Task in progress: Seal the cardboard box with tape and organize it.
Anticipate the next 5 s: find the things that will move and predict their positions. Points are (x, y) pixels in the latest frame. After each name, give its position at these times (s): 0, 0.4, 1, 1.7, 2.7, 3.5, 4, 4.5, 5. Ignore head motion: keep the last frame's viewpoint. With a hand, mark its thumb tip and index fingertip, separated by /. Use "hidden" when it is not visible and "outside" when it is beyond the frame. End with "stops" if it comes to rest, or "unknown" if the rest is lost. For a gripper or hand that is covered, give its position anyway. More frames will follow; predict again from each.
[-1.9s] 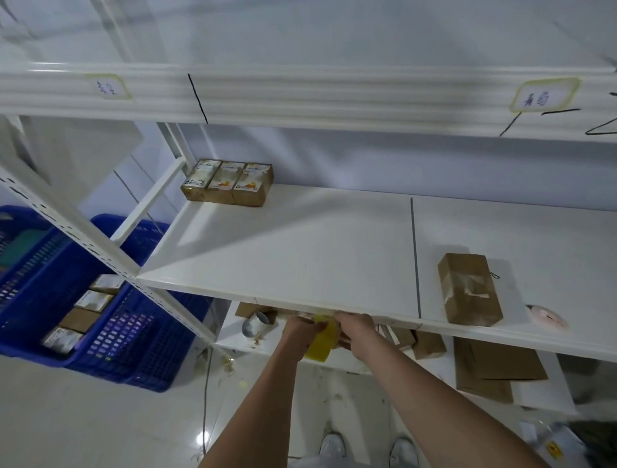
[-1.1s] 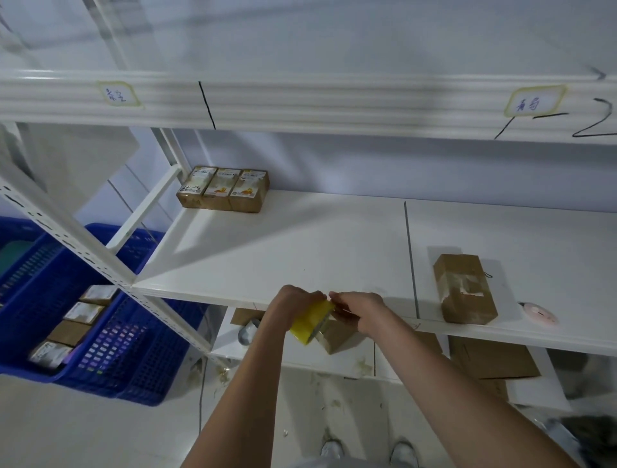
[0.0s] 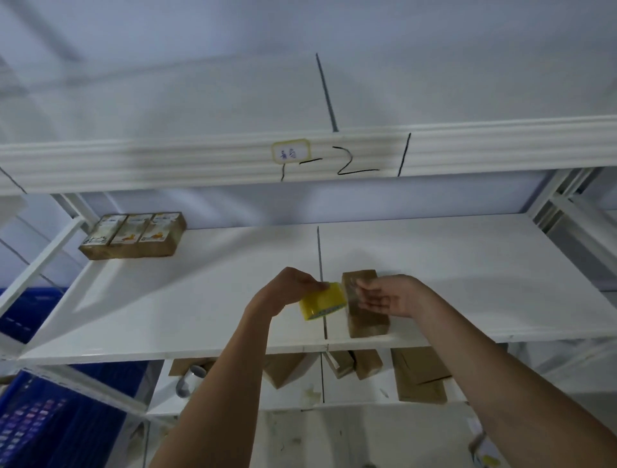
yellow tape roll: (323, 301) (346, 297) (331, 298) (320, 309) (319, 311) (321, 312) stops
left hand: (328, 286)/(319, 293) (346, 281)/(336, 297) (342, 277)/(327, 290) (344, 287)/(318, 292) (345, 291)/(319, 289) (345, 293)/(321, 289) stops
right hand: (353, 285)/(355, 288) (374, 276)/(379, 278) (375, 279)/(381, 283) (391, 282)/(395, 288) (390, 295)/(394, 299) (394, 305)/(389, 298) (393, 303)/(397, 298) (392, 299)/(396, 296) (360, 285)/(376, 290)

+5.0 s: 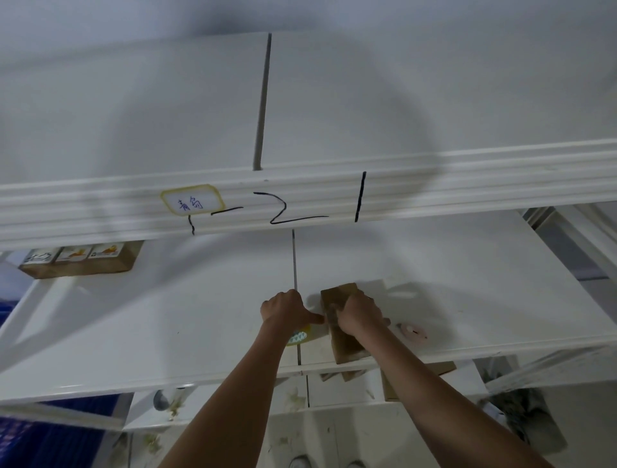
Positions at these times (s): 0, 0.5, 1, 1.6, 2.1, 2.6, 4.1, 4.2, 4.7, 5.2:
yellow tape roll: (298, 335) (292, 334) (288, 331) (285, 331) (279, 327) (296, 311) (294, 319) (295, 315) (296, 313) (287, 314)
small cardboard box with label: (343, 323) (340, 322) (338, 322) (343, 317) (331, 310) (329, 305) (342, 303) (341, 301) (336, 306) (344, 304)
left hand: (323, 315)/(296, 303) (316, 309)/(293, 315) (301, 307)/(283, 321) (307, 309)/(281, 314) (302, 303)/(277, 311) (311, 289)/(291, 295) (321, 297)/(300, 299) (320, 292)/(301, 294) (318, 295)/(299, 294) (305, 298)/(293, 298)
right hand: (336, 303)/(354, 306) (323, 323)/(354, 306) (321, 322)/(356, 298) (317, 307)/(356, 290) (320, 298)/(331, 299) (310, 293)/(315, 299) (338, 297)/(334, 293) (334, 287)/(331, 286) (313, 302)/(329, 289) (329, 305)/(338, 292)

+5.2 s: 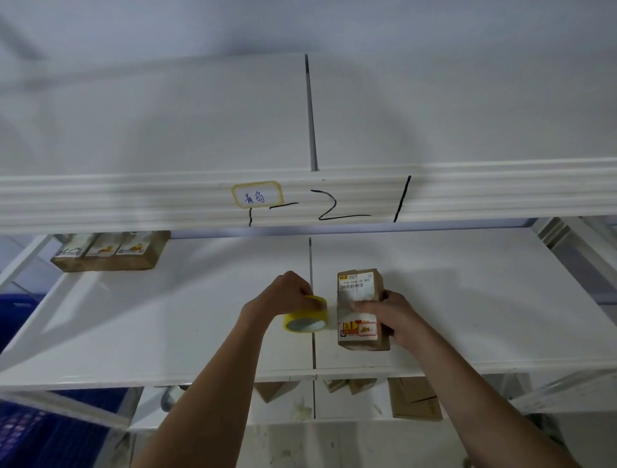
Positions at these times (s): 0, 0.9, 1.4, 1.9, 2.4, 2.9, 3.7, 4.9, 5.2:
yellow tape roll: (306, 317) (306, 327) (313, 323) (286, 321) (300, 323) (295, 328) (317, 326) (300, 321) (310, 324)
small cardboard box with label: (362, 310) (354, 312) (358, 312) (359, 305) (352, 302) (340, 309) (358, 312) (343, 309) (352, 312)
left hand: (323, 302)/(311, 302) (327, 310)/(315, 312) (328, 302)/(318, 309) (318, 310)/(292, 313) (321, 304)/(301, 315) (329, 308)/(309, 313) (326, 310)/(312, 317) (327, 303)/(304, 304) (325, 303)/(315, 309)
right hand: (347, 310)/(356, 298) (358, 290)/(349, 304) (340, 314)/(346, 306) (345, 305)/(354, 294) (350, 305)/(351, 289) (347, 305)/(337, 300) (347, 312)/(351, 301) (333, 298)/(343, 307) (336, 314)/(349, 311)

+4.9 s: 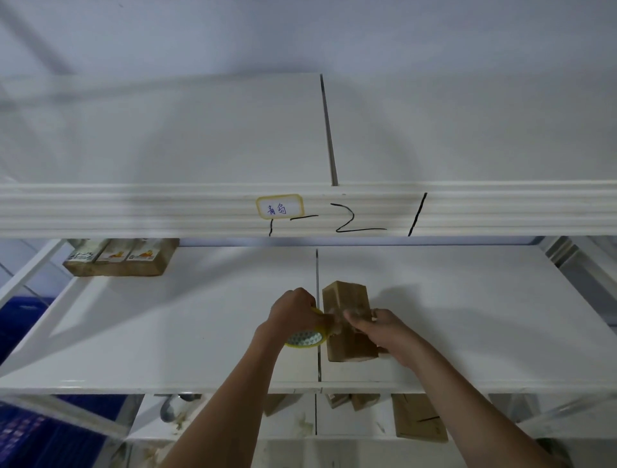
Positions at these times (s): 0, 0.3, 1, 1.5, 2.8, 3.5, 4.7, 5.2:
small cardboard box with label: (350, 321) (359, 325) (359, 317) (352, 316) (359, 324) (360, 312) (361, 310) (354, 310)
left hand: (334, 315)/(311, 315) (332, 315)/(322, 321) (325, 319)/(301, 324) (336, 314)/(316, 324) (328, 320)/(308, 327) (336, 310)/(319, 317) (324, 306)/(300, 314) (335, 306)/(316, 317)
right hand: (341, 311)/(350, 319) (343, 327)/(356, 324) (356, 315)/(358, 315) (356, 313)/(345, 315) (352, 328)/(353, 317) (364, 309)/(352, 310) (350, 312)/(356, 299) (353, 314)/(346, 302)

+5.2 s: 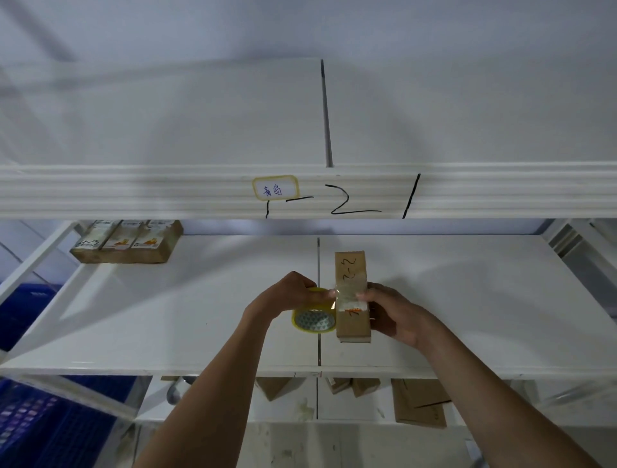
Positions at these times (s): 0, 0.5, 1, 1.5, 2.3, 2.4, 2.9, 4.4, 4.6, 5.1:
yellow tape roll: (314, 314) (311, 316) (300, 316) (306, 310) (292, 325) (295, 328) (306, 335) stops
small cardboard box with label: (353, 296) (351, 306) (355, 306) (352, 297) (361, 311) (365, 318) (365, 333) (360, 327) stops
small pink box cutter: hidden hidden hidden hidden hidden hidden (433, 344) (347, 300) (346, 310) (342, 317)
left hand: (334, 292)/(316, 303) (338, 300)/(317, 303) (324, 298)/(303, 305) (335, 294)/(306, 302) (324, 308)/(297, 311) (326, 313)/(297, 315) (330, 320)/(308, 322) (328, 313)/(319, 313) (326, 312)/(315, 314) (320, 310)/(313, 314)
right hand: (352, 299)/(346, 289) (328, 311)/(340, 293) (346, 307)/(351, 297) (354, 292)/(349, 286) (352, 309)/(358, 297) (353, 316)/(360, 306) (355, 327)/(369, 331) (345, 296)/(348, 295) (340, 307)/(343, 307) (332, 314)/(334, 310)

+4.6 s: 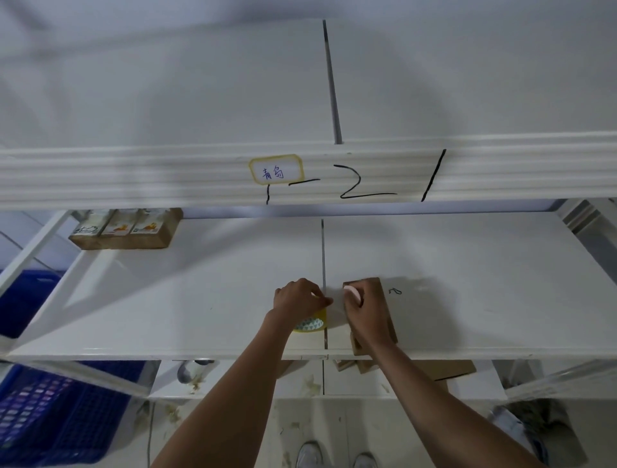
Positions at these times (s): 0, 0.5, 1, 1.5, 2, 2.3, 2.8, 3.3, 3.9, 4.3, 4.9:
yellow tape roll: (310, 319) (308, 320) (308, 321) (309, 320) (309, 321) (306, 322) (306, 328) (310, 331) (308, 337) stops
small pink box cutter: (353, 294) (348, 302) (349, 303) (349, 304) (348, 307) (349, 305) (356, 301) (352, 297) (347, 304) (351, 301) (421, 304)
left hand: (332, 296)/(320, 298) (326, 294)/(319, 298) (327, 293)/(326, 297) (329, 295)/(326, 296) (328, 296)/(325, 298) (334, 300)/(325, 300) (333, 304)/(326, 305) (333, 304)/(329, 309) (327, 304)/(324, 310) (323, 308)/(321, 312) (326, 303)/(324, 306)
right hand: (346, 291)/(350, 291) (338, 299)/(340, 294) (337, 301)/(336, 298) (340, 302)/(337, 303) (340, 304)/(338, 312) (345, 302)/(341, 310) (356, 296)/(352, 300) (357, 292)/(351, 293) (354, 298)/(348, 304) (354, 295)/(350, 297) (416, 298)/(418, 303)

